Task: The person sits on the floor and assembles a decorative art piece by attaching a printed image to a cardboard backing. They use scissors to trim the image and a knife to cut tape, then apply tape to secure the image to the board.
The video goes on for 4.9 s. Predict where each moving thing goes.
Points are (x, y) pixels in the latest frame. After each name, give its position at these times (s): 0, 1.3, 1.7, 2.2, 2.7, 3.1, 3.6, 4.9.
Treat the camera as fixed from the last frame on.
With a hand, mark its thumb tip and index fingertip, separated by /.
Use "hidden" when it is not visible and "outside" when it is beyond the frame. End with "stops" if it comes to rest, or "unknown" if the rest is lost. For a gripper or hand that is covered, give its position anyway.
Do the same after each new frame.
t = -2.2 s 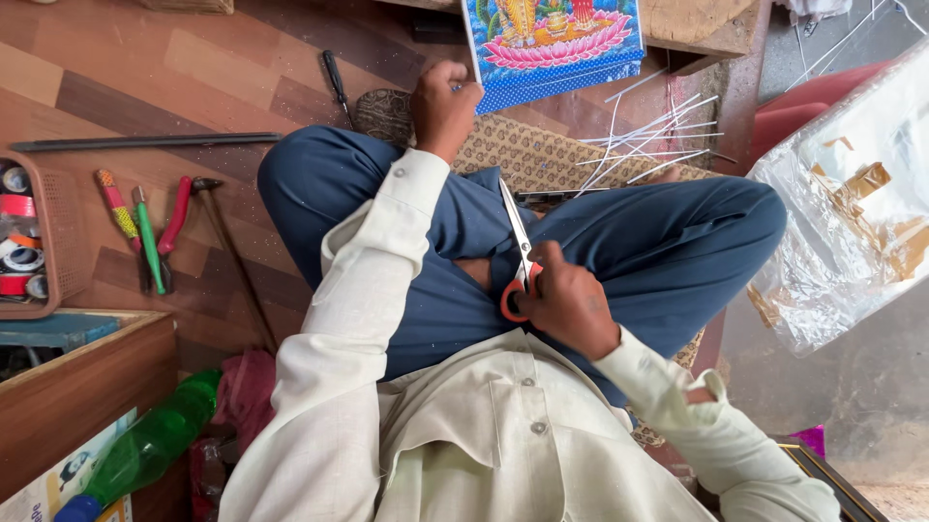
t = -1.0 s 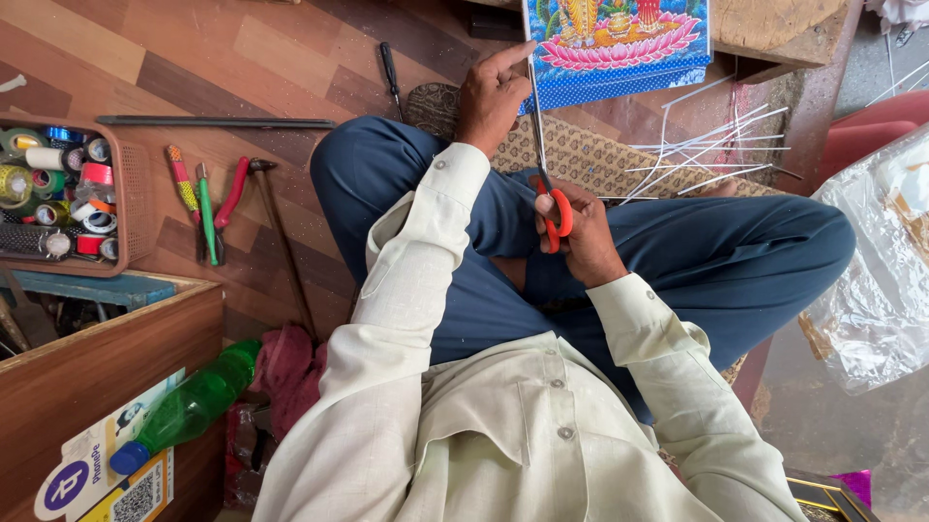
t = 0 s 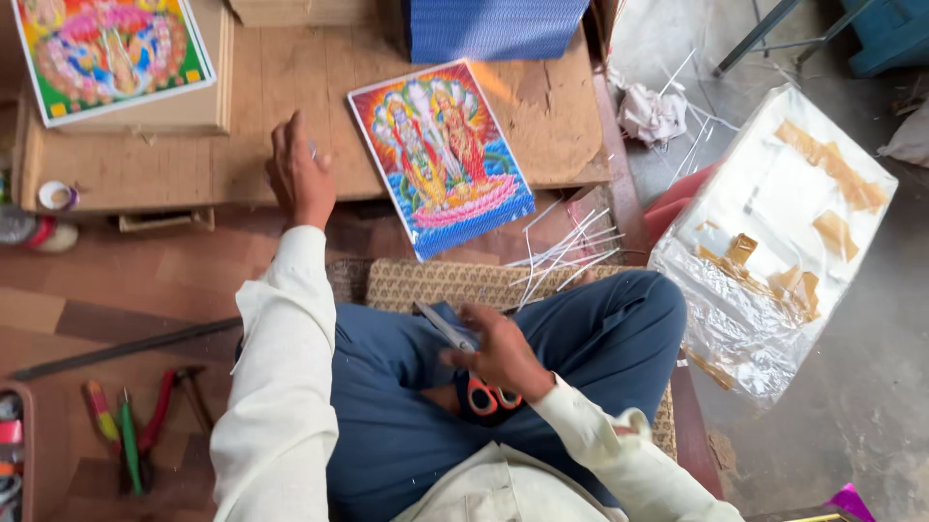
board with colorful deity print: (440, 154) (531, 256) (507, 279) (482, 290) (494, 279) (483, 292) (483, 291) (459, 259)
roll of blue dotted tape: (312, 151) (304, 170) stops
left hand: (328, 160)/(300, 114) (506, 232)/(495, 187) (494, 244)/(490, 223) (490, 232)/(494, 222) (485, 235)/(479, 228) (481, 239)/(486, 223) (461, 237)/(491, 203) (583, 272)/(583, 259)
right hand: (455, 359)/(460, 320) (615, 289)/(617, 270) (576, 285)/(564, 261) (501, 291)/(505, 235) (583, 270)/(589, 238) (510, 265)/(500, 225) (501, 269)/(501, 221) (602, 253)/(589, 246)

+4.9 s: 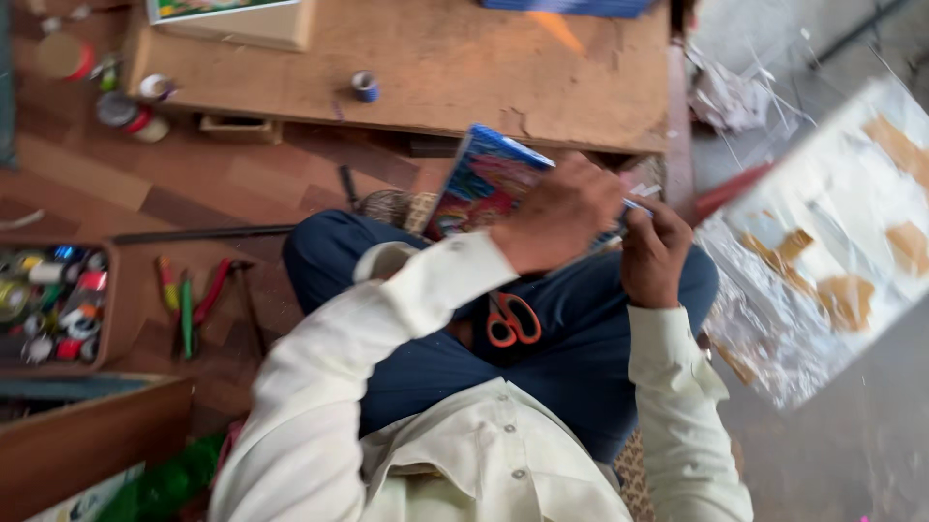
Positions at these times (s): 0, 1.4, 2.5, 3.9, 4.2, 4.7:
board with colorful deity print: (493, 196) (535, 141) (517, 150) (522, 133) (510, 116) (503, 90)
left hand: (610, 214)/(612, 201) (476, 145)/(488, 140) (500, 215)/(499, 191) (499, 200)/(504, 189) (498, 194)/(505, 186) (495, 158)/(495, 142)
right hand: (635, 208)/(624, 201) (580, 214)/(579, 197) (548, 219)/(539, 211) (547, 228)/(540, 210) (525, 248)/(541, 214) (571, 196)/(573, 180)

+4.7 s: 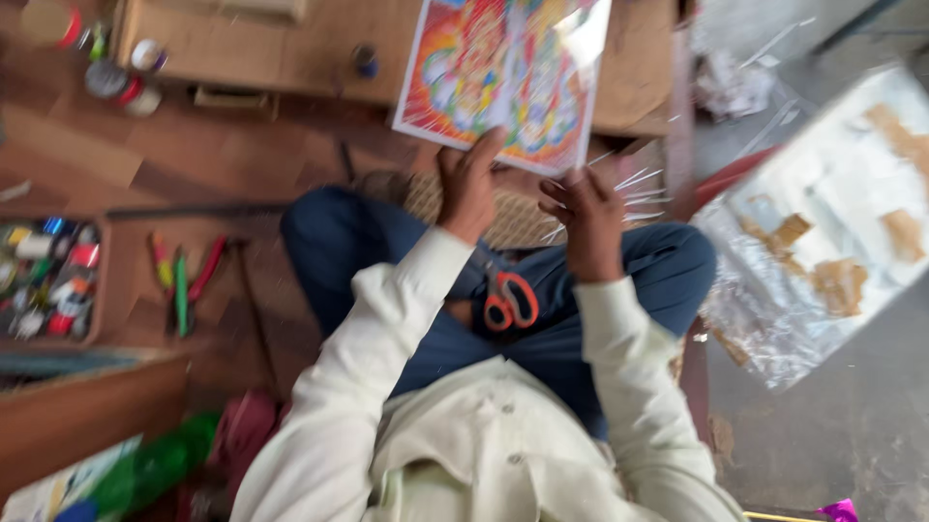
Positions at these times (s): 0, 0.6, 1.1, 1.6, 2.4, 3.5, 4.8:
board with colorful deity print: (508, 61) (507, 94) (517, 99) (529, 72) (445, 170) (428, 115) (375, 156)
orange-handled scissors: (499, 284) (499, 284) (499, 284) (499, 284) (499, 284) (490, 272) (569, 229)
left hand: (499, 131)/(499, 116) (492, 156)/(500, 149) (500, 163)/(508, 153) (544, 158)/(544, 146) (457, 151)/(467, 114) (407, 71)/(408, 42) (301, 114)/(291, 83)
right hand: (574, 171)/(576, 156) (552, 190)/(556, 172) (550, 194)/(571, 170) (551, 152)/(552, 115) (525, 189)/(521, 164) (501, 306)/(503, 291) (560, 314)/(563, 219)

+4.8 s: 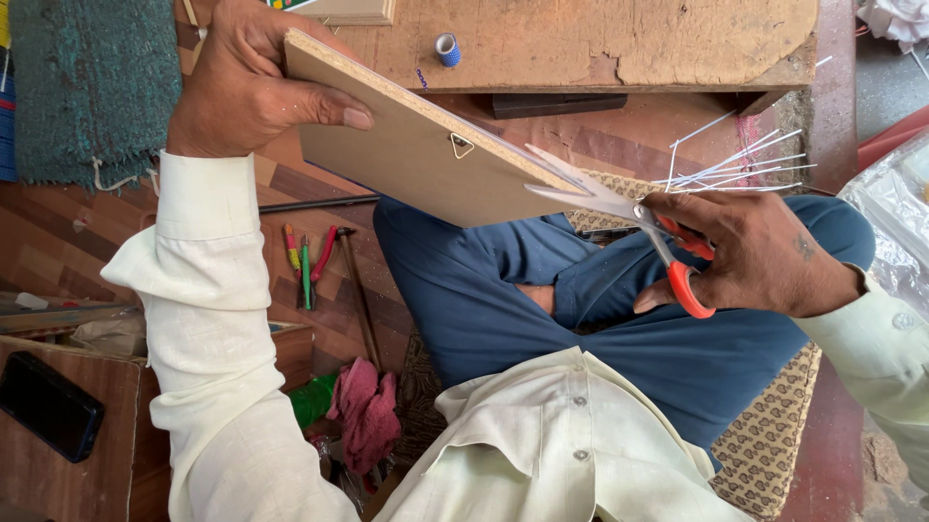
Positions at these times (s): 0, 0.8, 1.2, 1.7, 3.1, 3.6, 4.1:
board with colorful deity print: (436, 152) (448, 151) (452, 161) (452, 167) (471, 182) (465, 180) (464, 179)
orange-handled scissors: (642, 218) (646, 219) (631, 217) (634, 219) (615, 211) stops
left hand: (364, 119)/(353, 92) (378, 124)/(372, 89) (381, 135)/(377, 87) (386, 140)/(389, 93) (419, 154)/(426, 113) (415, 158)/(422, 116) (420, 154)/(428, 111)
right hand: (643, 309)/(648, 203) (647, 292)/(654, 212) (630, 299)/(640, 205) (635, 275)/(640, 211) (611, 291)/(627, 216) (609, 283)/(616, 198) (620, 258)/(621, 196)

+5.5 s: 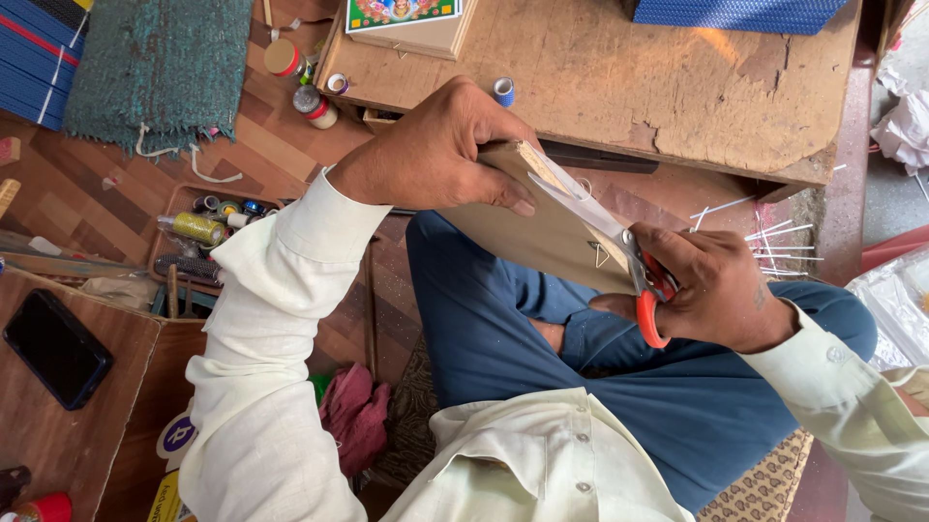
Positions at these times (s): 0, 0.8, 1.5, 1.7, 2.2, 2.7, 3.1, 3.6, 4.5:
board with colorful deity print: (537, 232) (545, 253) (554, 260) (559, 264) (599, 173) (775, 101) (682, 126) (640, 100) (653, 102)
orange-handled scissors: (629, 241) (620, 228) (621, 229) (629, 221) (615, 316) (614, 316) (593, 321) stops
left hand: (522, 211)/(537, 180) (524, 207)/(558, 178) (536, 231)/(562, 188) (538, 230)/(560, 196) (527, 124)/(521, 97) (669, 137)/(683, 129) (636, 209)/(651, 200) (567, 185)/(572, 182) (565, 177)/(561, 180)
right hand: (603, 311)/(630, 233) (598, 325)/(617, 201) (588, 309)/(618, 217) (614, 324)/(637, 210) (609, 353)/(641, 318) (620, 331)/(616, 298) (731, 183)/(721, 184) (659, 179)/(654, 181) (693, 176)/(684, 186)

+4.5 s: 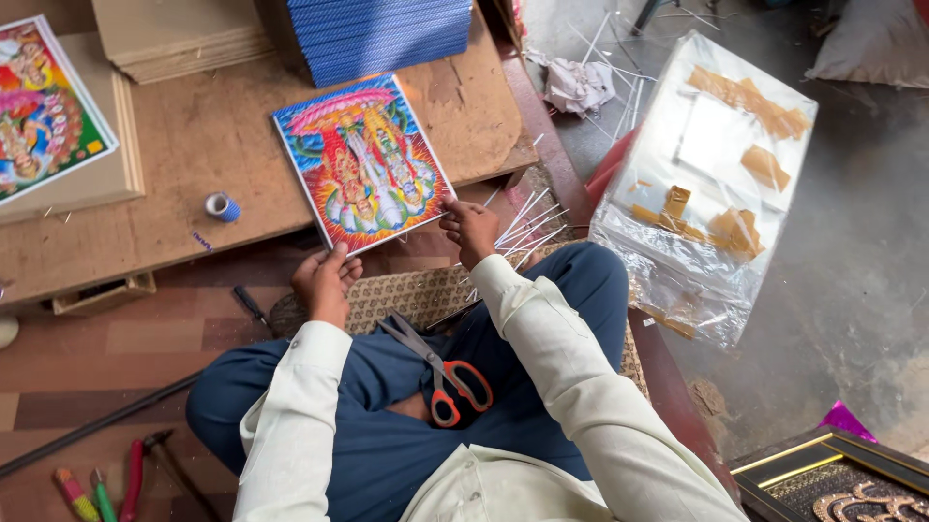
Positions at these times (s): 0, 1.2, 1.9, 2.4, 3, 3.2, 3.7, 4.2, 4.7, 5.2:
board with colorful deity print: (364, 162) (370, 192) stops
roll of blue dotted tape: (222, 207) (215, 201) (396, 273) (390, 261) (389, 263) (390, 265) (395, 271) (379, 281) (383, 280) (318, 274)
left hand: (341, 243)/(340, 247) (237, 204)/(228, 194) (406, 285)/(398, 273) (406, 281)/(384, 254) (404, 280)/(399, 269) (401, 279)/(393, 274) (414, 278)/(400, 274) (412, 282)/(396, 280) (412, 273)/(402, 281) (354, 266)/(323, 285)
right hand: (447, 192)/(446, 202) (432, 203)/(421, 213) (414, 273)/(407, 254) (416, 261)/(414, 256) (414, 266)/(411, 262) (412, 267)/(409, 264) (416, 267)/(420, 263) (433, 240)/(442, 235) (442, 232)/(448, 234) (467, 202)/(471, 207)

